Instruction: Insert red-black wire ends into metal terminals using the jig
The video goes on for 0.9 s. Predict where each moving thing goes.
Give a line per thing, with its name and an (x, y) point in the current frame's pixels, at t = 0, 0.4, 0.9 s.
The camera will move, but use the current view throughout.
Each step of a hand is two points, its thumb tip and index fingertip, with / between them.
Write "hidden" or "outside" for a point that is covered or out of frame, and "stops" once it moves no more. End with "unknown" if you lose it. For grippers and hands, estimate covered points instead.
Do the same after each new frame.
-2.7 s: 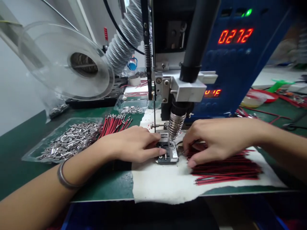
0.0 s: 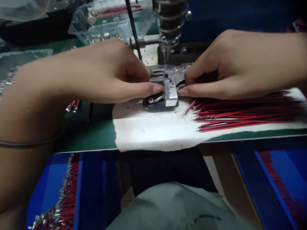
left hand: (159, 86)/(134, 97) (154, 88)/(125, 94) (152, 87)/(126, 96)
right hand: (173, 91)/(197, 91) (182, 89)/(210, 92) (184, 89)/(209, 89)

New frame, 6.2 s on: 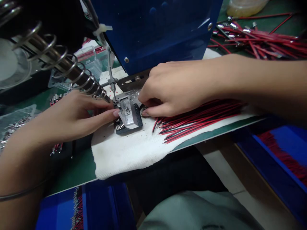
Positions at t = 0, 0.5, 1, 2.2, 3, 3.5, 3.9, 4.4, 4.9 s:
right hand: (143, 113)/(148, 107) (143, 112)/(150, 106) (143, 112)/(150, 105) (140, 112)/(153, 103) (140, 113)/(152, 107) (140, 115)/(153, 105) (141, 114)/(147, 105) stops

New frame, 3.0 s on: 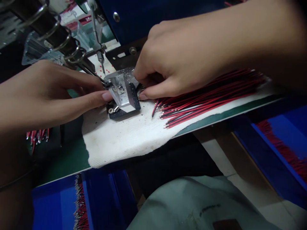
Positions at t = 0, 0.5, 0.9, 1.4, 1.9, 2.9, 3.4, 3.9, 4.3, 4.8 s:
red-black wire: (140, 88) (139, 89) (138, 91) (138, 90) (137, 91) (136, 92) (136, 93) (136, 95) (134, 94) hidden
right hand: (136, 96)/(150, 90) (136, 98)/(152, 88) (137, 97)/(145, 88) (137, 97)/(144, 89) (137, 97)/(146, 90) unknown

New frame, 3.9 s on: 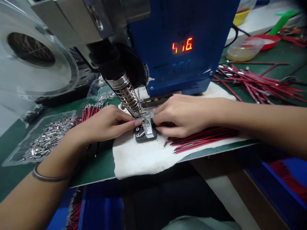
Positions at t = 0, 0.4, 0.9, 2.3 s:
left hand: (141, 121)/(123, 134) (141, 122)/(123, 134) (141, 120)/(124, 128) unknown
right hand: (159, 128)/(166, 128) (154, 128)/(163, 128) (153, 127)/(168, 129) (146, 128)/(164, 131)

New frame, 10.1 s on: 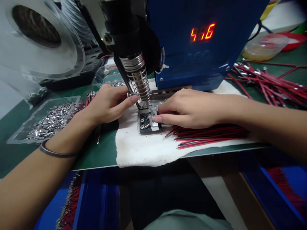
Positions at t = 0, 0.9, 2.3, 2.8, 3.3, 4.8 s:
left hand: (138, 98)/(125, 104) (136, 97)/(120, 105) (136, 99)/(119, 101) (137, 100)/(119, 102) unknown
right hand: (152, 120)/(171, 122) (152, 120)/(167, 122) (150, 119)/(171, 120) (152, 119)/(175, 120) (151, 120)/(176, 120) (149, 117)/(176, 118)

